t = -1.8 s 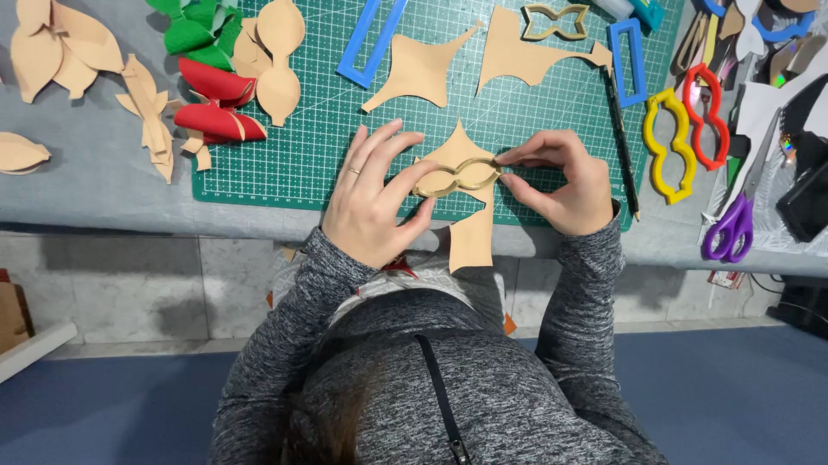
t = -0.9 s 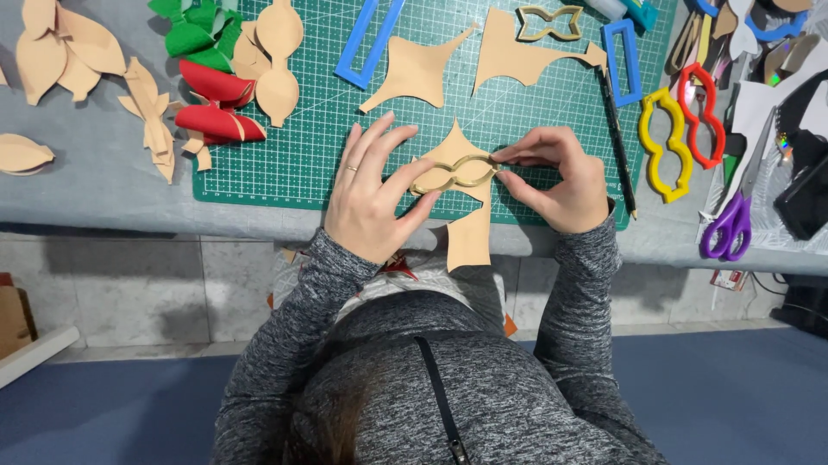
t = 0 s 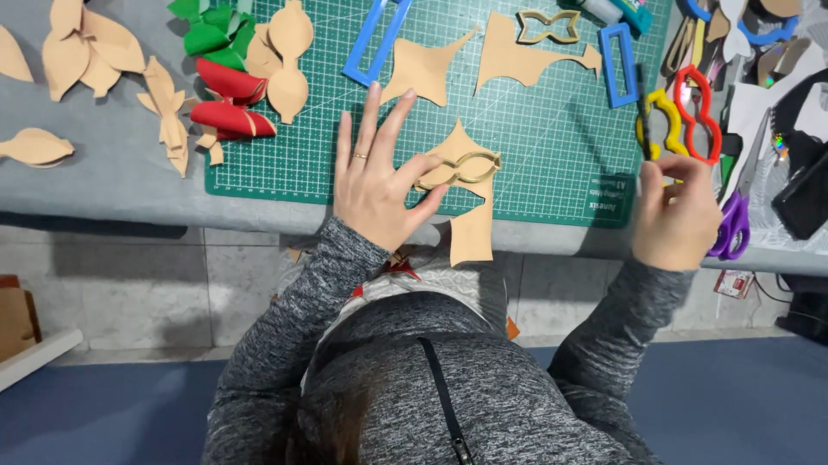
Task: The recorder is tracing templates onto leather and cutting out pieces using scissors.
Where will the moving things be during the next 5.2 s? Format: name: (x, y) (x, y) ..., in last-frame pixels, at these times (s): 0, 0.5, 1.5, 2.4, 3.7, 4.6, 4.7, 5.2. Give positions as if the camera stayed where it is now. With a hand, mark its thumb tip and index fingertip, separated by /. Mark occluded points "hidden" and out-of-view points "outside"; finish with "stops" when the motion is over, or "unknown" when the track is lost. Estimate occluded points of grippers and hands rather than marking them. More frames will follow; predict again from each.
black pencil: (646, 129) (522, 168) (518, 153) (550, 123) (546, 188) (579, 172) (580, 173) (561, 165)
right hand: (641, 168)/(657, 175) (476, 166)/(504, 159) (479, 152)/(506, 147) (507, 131)/(526, 123) (485, 169)/(516, 168) (519, 150)/(545, 156) (519, 150)/(545, 156) (497, 156)/(523, 157)

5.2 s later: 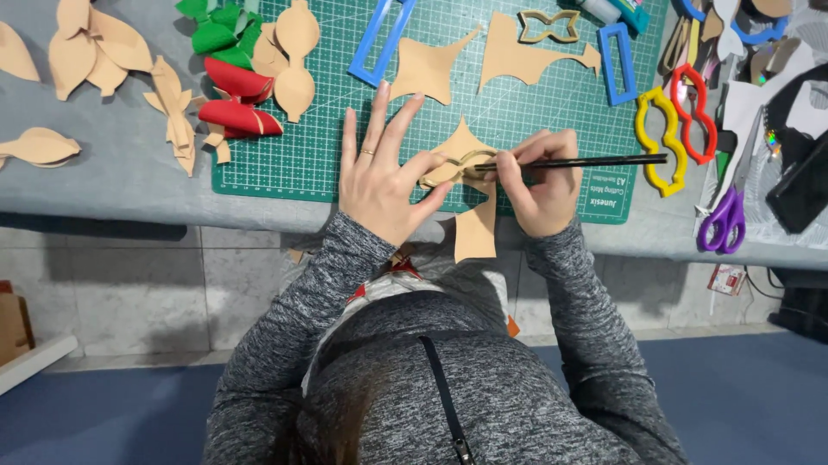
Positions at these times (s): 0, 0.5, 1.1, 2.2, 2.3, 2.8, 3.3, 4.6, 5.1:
large gold double-oval template: (459, 168) (460, 169) (460, 167) (414, 42) stops
small gold bow-tail template: (549, 27) (549, 27) (549, 27) (549, 27) (549, 27) (547, 34) (584, 64) (445, 189) (565, 160)
black pencil: (569, 163) (586, 154) (632, 168) (544, 252) (590, 216) (594, 68) (639, 113) (508, 200) (611, 202)
tan leather scrap with oval notch: (475, 186) (475, 186) (475, 186) (479, 188) (478, 188) (481, 189) (477, 167) (467, 149) (561, 131)
star-shaped tan leather scrap: (424, 68) (424, 68) (424, 68) (424, 68) (424, 68) (424, 68) (424, 68) (424, 75) (430, 121)
left hand: (444, 185)/(434, 168) (445, 184)/(431, 171) (444, 187)/(438, 162) (425, 196)/(427, 168) (428, 197)/(427, 171) (426, 209)/(425, 192) (435, 165)/(439, 155) (388, 93)/(390, 88) (396, 139)/(396, 134)
right hand: (502, 156)/(529, 156) (518, 154)/(546, 154) (546, 153)/(575, 155) (489, 264)/(505, 238) (560, 187)/(559, 179) (577, 44)/(581, 22) (596, 88)/(630, 59) (465, 204)/(470, 175) (572, 179)/(595, 150)

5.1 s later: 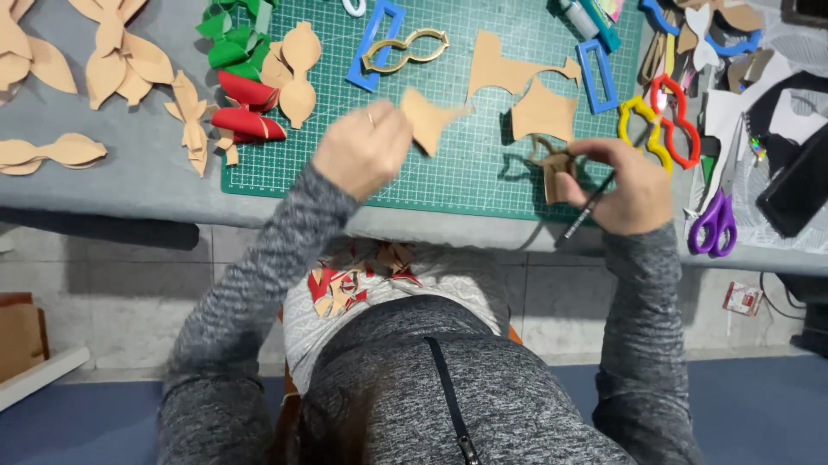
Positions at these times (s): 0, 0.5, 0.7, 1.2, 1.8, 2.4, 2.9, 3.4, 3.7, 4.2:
small gold bow-tail template: (554, 155) (429, 163) (430, 159) stops
black pencil: (599, 194) (493, 176) (488, 165) (501, 159) (501, 157) (501, 156) (501, 154) (510, 147) (551, 141) (514, 140)
star-shaped tan leather scrap: (426, 120) (426, 159) (424, 157) (426, 149) stops
left hand: (394, 137)/(394, 132) (411, 179)/(394, 139) (425, 175)/(415, 136) (416, 172)/(406, 139) (413, 171)/(405, 143) (415, 170)/(407, 148) (407, 174)/(408, 149) (410, 167)/(405, 156) stops
right hand: (561, 173)/(582, 145) (452, 174)/(460, 138) (443, 171)/(457, 131) (452, 170)/(473, 125) (452, 166)/(474, 123) (453, 164)/(474, 123) (454, 163)/(477, 126) (457, 158)/(470, 120) (476, 147)/(490, 132) (449, 143)/(472, 139)

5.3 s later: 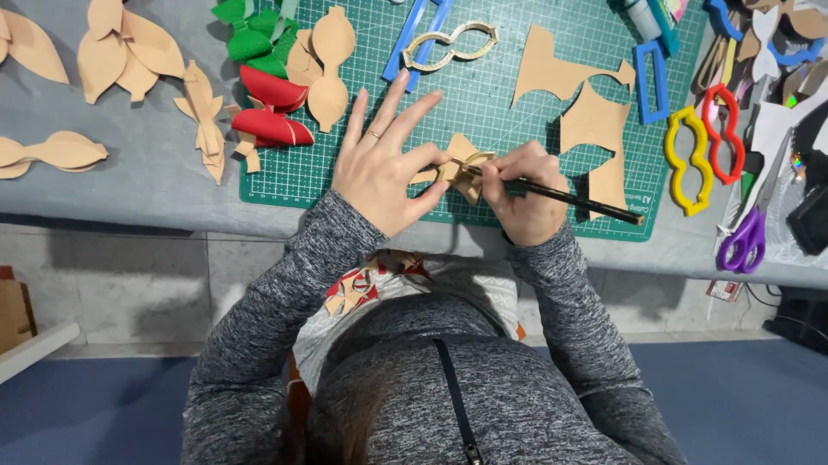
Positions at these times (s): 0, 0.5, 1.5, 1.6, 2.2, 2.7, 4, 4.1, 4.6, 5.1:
small gold bow-tail template: (464, 169) (465, 168) (464, 165) (464, 164) (463, 163) (460, 165) (469, 166) (469, 166) (468, 167) (481, 85)
black pencil: (552, 194) (573, 179) (567, 182) (594, 173) (559, 170) (552, 154) (574, 187) (571, 187) (568, 170) (704, 122)
left hand: (439, 180)/(429, 170) (439, 181)/(431, 169) (440, 177)/(430, 167) (440, 178)/(432, 166) (440, 179)/(439, 164) (439, 180)/(438, 165) (443, 178)/(435, 166) (442, 178)/(434, 167) (442, 179)/(435, 165) (443, 104)/(442, 75)
right hand: (484, 166)/(510, 167) (504, 154)/(529, 159) (502, 153)/(525, 159) (516, 151)/(542, 154) (481, 159)/(505, 156) (474, 159)/(500, 155) (499, 158)/(522, 158) (498, 156)/(523, 156) (498, 150)/(521, 150) (662, 172)/(686, 169)

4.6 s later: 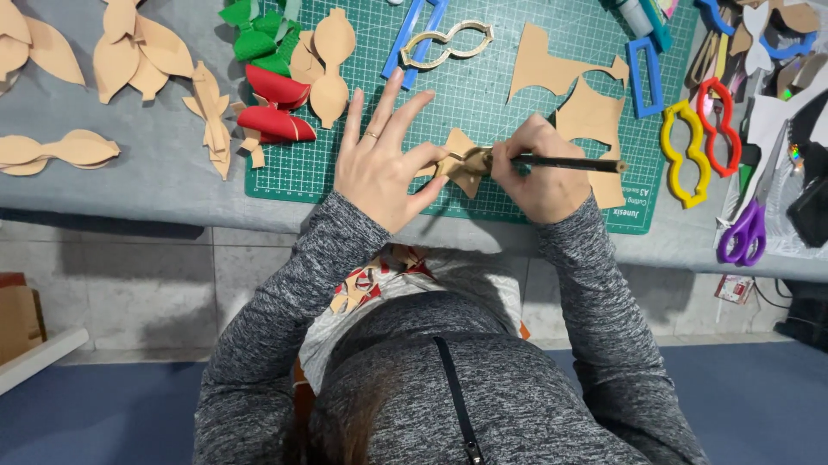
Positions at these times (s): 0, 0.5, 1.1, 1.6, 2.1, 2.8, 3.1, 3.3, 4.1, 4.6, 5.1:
small gold bow-tail template: (464, 163) (475, 82) (486, 59) stops
black pencil: (561, 163) (698, 116) (683, 174) stops
purple-handled scissors: (757, 200) (757, 200) (753, 206) (751, 209) (776, 230) (593, 191) (554, 237) (506, 260) (503, 250) (508, 254) (510, 254)
star-shaped tan leather scrap: (463, 161) (463, 161) (463, 161) (462, 154) (516, 156) (510, 173) (505, 163) (512, 160) (517, 174) (521, 181) (519, 189)
left hand: (439, 175)/(432, 162) (440, 101)/(438, 72) (435, 143)/(449, 96) (444, 145)/(429, 125) (481, 150)/(473, 156) (487, 195)/(485, 182) (484, 190)/(485, 173) (490, 187)/(493, 170) (498, 202)/(498, 192) (501, 207)/(500, 205) (497, 215)/(499, 199)
right hand: (494, 146)/(517, 145) (660, 168)/(683, 164) (703, 187)/(710, 194) (732, 241)/(749, 243) (743, 250)/(797, 234) (509, 197)/(542, 200) (521, 270)/(518, 243) (477, 306)/(472, 264) (467, 292)/(474, 267) (472, 293)/(470, 260) (476, 295)/(469, 256)

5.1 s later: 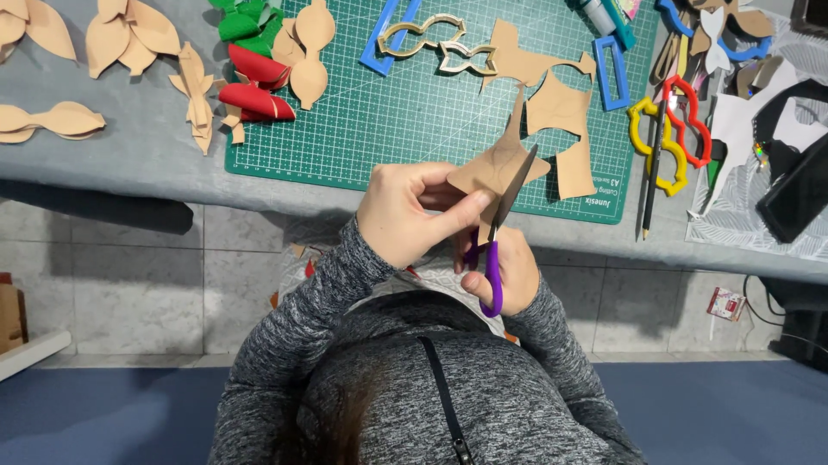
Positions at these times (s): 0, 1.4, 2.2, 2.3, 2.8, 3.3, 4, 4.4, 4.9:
purple-handled scissors: (493, 232) (497, 229) (500, 230) (499, 230) (499, 227) (499, 227) (504, 219) stops
star-shaped tan leather scrap: (499, 169) (495, 181) (499, 181) (501, 180) (507, 180) (507, 181) (513, 183) (512, 180) (507, 177)
left hand: (481, 200)/(484, 187) (473, 200)/(473, 195) (474, 184)/(474, 174) (476, 182)/(474, 174) (484, 188)/(485, 180) (485, 189)/(484, 180) (493, 182)/(489, 174) (494, 182)/(488, 171) (489, 178)/(484, 170)
right hand: (463, 278)/(457, 246) (474, 287)/(487, 255) (475, 287)/(490, 258) (474, 286)/(489, 260) (461, 275)/(470, 252) (460, 274)/(475, 254) (469, 274)/(480, 178) (474, 275)/(477, 177) (470, 269)/(467, 243)

